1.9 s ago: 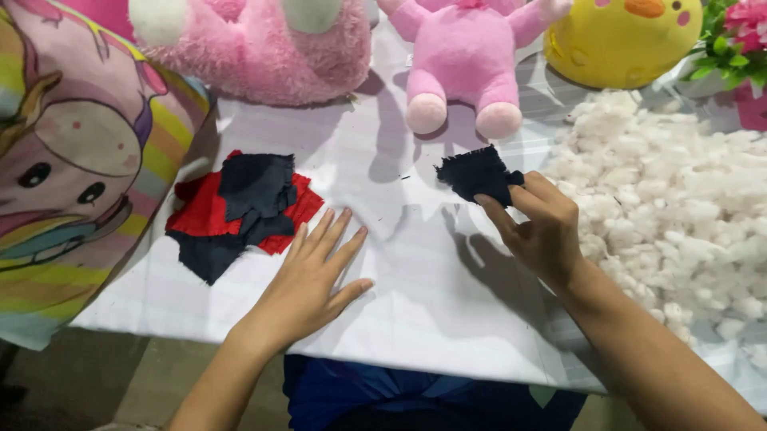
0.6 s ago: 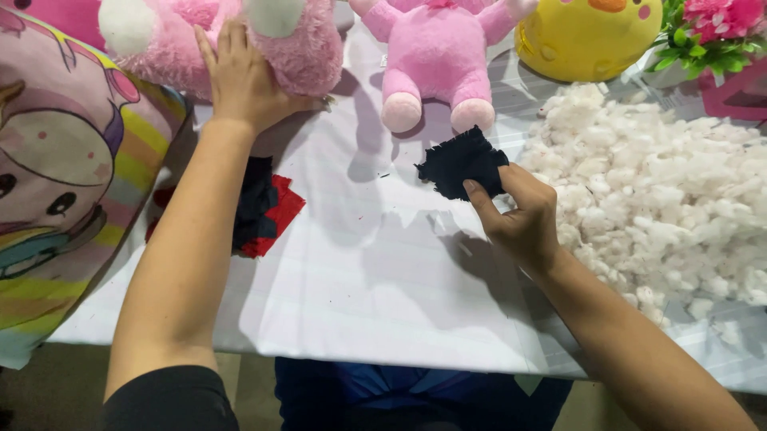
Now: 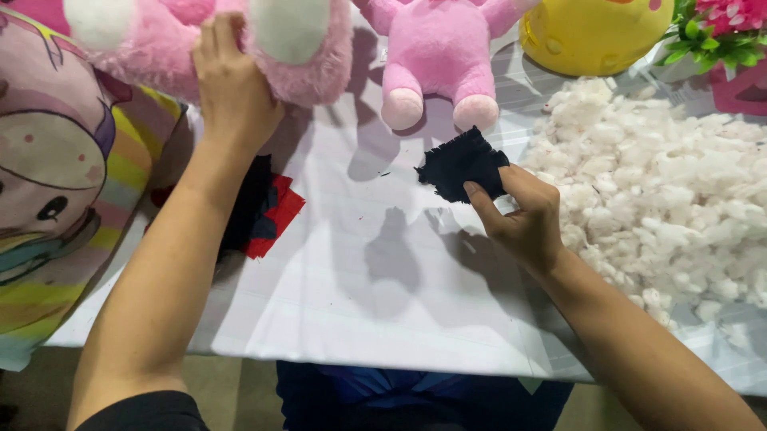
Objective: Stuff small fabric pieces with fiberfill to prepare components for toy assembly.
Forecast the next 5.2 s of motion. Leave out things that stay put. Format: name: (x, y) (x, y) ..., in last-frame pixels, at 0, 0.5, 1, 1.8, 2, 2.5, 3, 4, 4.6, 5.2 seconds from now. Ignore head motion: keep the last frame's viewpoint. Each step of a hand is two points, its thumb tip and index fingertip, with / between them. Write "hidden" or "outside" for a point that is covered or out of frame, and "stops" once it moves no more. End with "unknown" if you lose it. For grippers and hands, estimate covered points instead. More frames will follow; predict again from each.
black frayed fabric piece: (463, 165) (461, 169) (467, 171) (491, 144) (480, 168) (475, 185) (476, 173) (471, 183) (473, 184) (472, 189)
large fluffy pink plush toy: (222, 46) (227, 33) (221, 24) stops
left hand: (270, 86)/(261, 50) (270, 53)/(265, 40) (371, 260)/(372, 213) (337, 343)/(337, 319) (353, 352)/(368, 331) (485, 194)/(478, 168) (468, 180)/(478, 177) (472, 182)/(482, 175) (469, 179)/(476, 175) (463, 174)/(474, 176)
right hand: (474, 183)/(509, 208) (473, 187)/(511, 212) (481, 186)/(508, 211) (509, 160)/(544, 183) (502, 183)/(526, 198) (494, 172)/(482, 182) (534, 212)/(534, 207) (489, 185)/(500, 178) (504, 188)/(492, 184) (500, 178)/(512, 167)

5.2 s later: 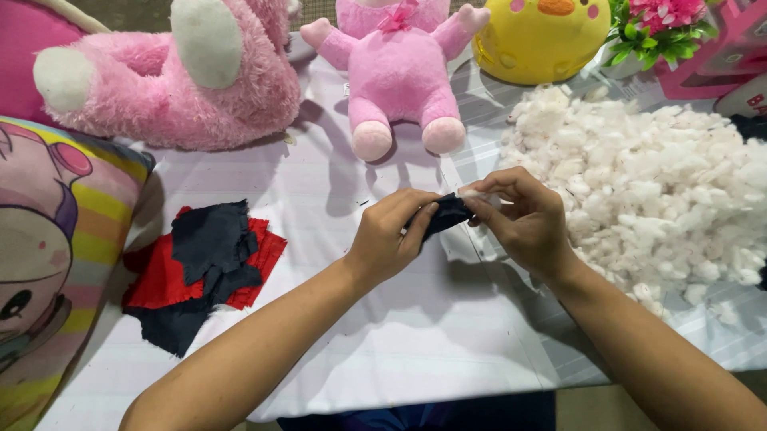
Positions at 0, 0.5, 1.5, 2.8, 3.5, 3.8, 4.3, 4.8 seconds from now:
black frayed fabric piece: (445, 214) (441, 223) (441, 222) (444, 211) (433, 196) (436, 204) (450, 226) (446, 223)
left hand: (434, 202)/(444, 202) (443, 210)/(449, 206) (438, 208)/(447, 205) (442, 216)/(455, 193) (412, 187)/(428, 184) (419, 192)/(434, 187) (441, 212)/(452, 210) (436, 207)/(447, 211)
right hand: (469, 199)/(478, 189) (463, 206)/(470, 199) (465, 210)/(458, 204) (469, 207)/(465, 195) (462, 260)/(453, 250) (478, 190)/(484, 184) (459, 206)/(468, 203) (459, 209)/(465, 196)

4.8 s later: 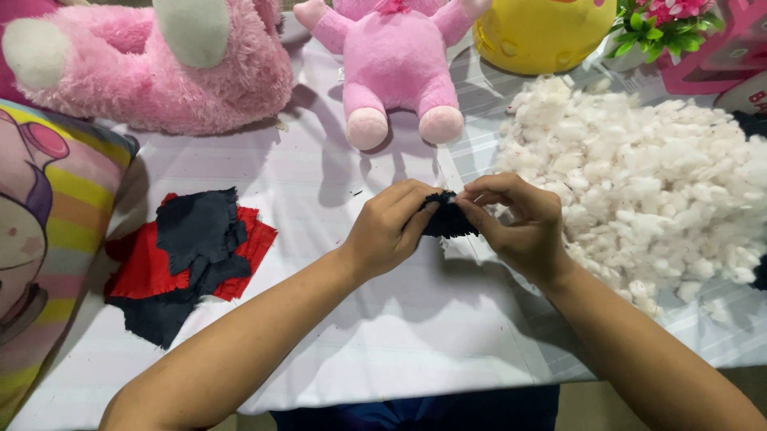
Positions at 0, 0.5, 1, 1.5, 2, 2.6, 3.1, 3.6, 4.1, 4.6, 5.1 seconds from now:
black frayed fabric piece: (447, 215) (445, 217) (447, 216) (443, 212) (444, 222) (445, 222) (446, 228) stops
right hand: (461, 201)/(468, 188) (463, 200)/(479, 188) (472, 200)/(462, 185) (450, 217)/(451, 209) (440, 234)/(452, 231) (495, 178)/(501, 135) (501, 171)/(496, 162) (456, 209)/(463, 213) (461, 213)/(454, 209) (459, 223)/(453, 213) (449, 228)/(449, 218)

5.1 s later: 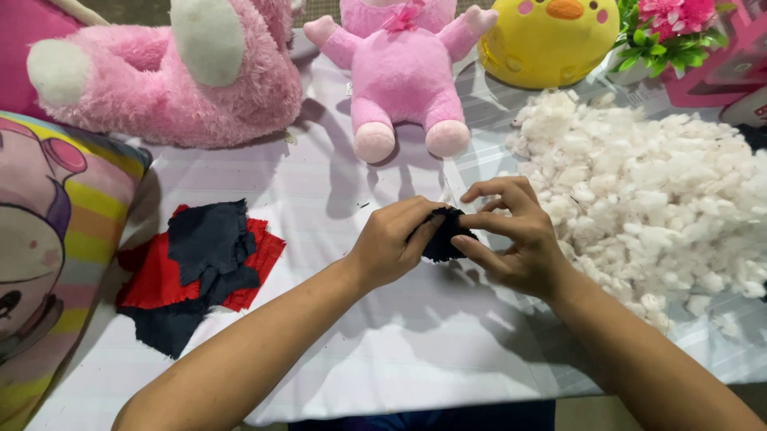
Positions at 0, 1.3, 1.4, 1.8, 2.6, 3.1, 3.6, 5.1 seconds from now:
right hand: (455, 235)/(454, 224) (501, 202)/(495, 189) (503, 197)/(497, 186) (505, 201)/(494, 186) (506, 202)/(494, 186) (511, 183)/(502, 181) (522, 185)/(507, 175) (557, 159)/(539, 147)

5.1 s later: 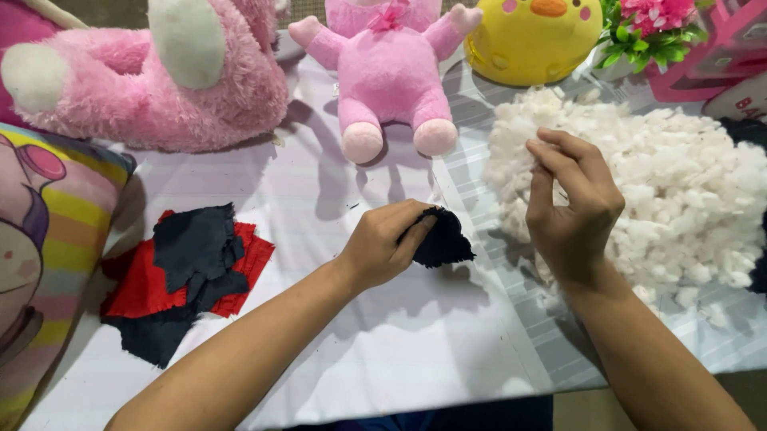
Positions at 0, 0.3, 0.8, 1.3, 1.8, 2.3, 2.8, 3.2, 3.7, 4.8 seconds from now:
small tuft of white fiberfill: hidden hidden hidden hidden (477, 202) (487, 189) (474, 224) (469, 226) (468, 228) (465, 222)
left hand: (429, 216)/(440, 222) (430, 216)/(441, 220) (430, 215)/(441, 219) (430, 217)/(441, 220) (429, 215)/(440, 220) (431, 216)/(441, 219) (430, 217)/(440, 218) (430, 218)/(440, 219) (429, 217)/(439, 218) (444, 225)/(427, 201)
right hand: (548, 155)/(530, 143) (547, 153)/(537, 143) (506, 185)/(498, 185) (522, 164)/(525, 153) (490, 200)/(469, 189) (500, 190)/(487, 161) (484, 223)/(466, 206) (461, 234)/(449, 211) (460, 237)/(449, 217) (467, 227)/(467, 214)

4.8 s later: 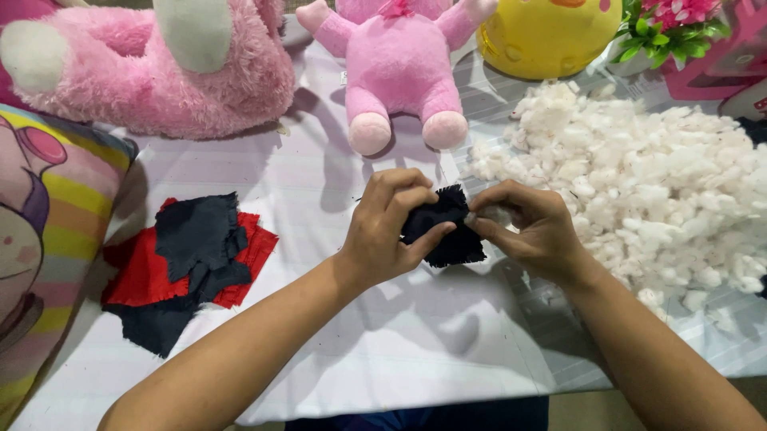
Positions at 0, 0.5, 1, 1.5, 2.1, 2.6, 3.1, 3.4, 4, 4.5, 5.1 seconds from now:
black frayed fabric piece: (446, 227) (446, 229) (444, 229) (446, 232) (445, 235) (444, 235) (444, 236) (443, 236) (445, 242) (442, 243) (454, 226)
left hand: (451, 221)/(435, 196) (447, 218)/(448, 218) (447, 215)/(447, 213) (448, 217)/(449, 215) (449, 216)/(448, 217) (444, 215)/(447, 214) (444, 213)/(447, 213) (443, 213)/(448, 213) (447, 218)/(450, 218) (443, 218)/(451, 220) (435, 215)/(445, 201)
right hand: (474, 222)/(475, 209) (469, 220)/(466, 210) (469, 210)/(467, 204) (488, 213)/(465, 207) (468, 219)/(462, 211) (466, 219)/(464, 209) (465, 218)/(462, 209) (467, 226)/(460, 221) (469, 222)/(471, 207) (458, 227)/(464, 221) (456, 228)/(457, 217)

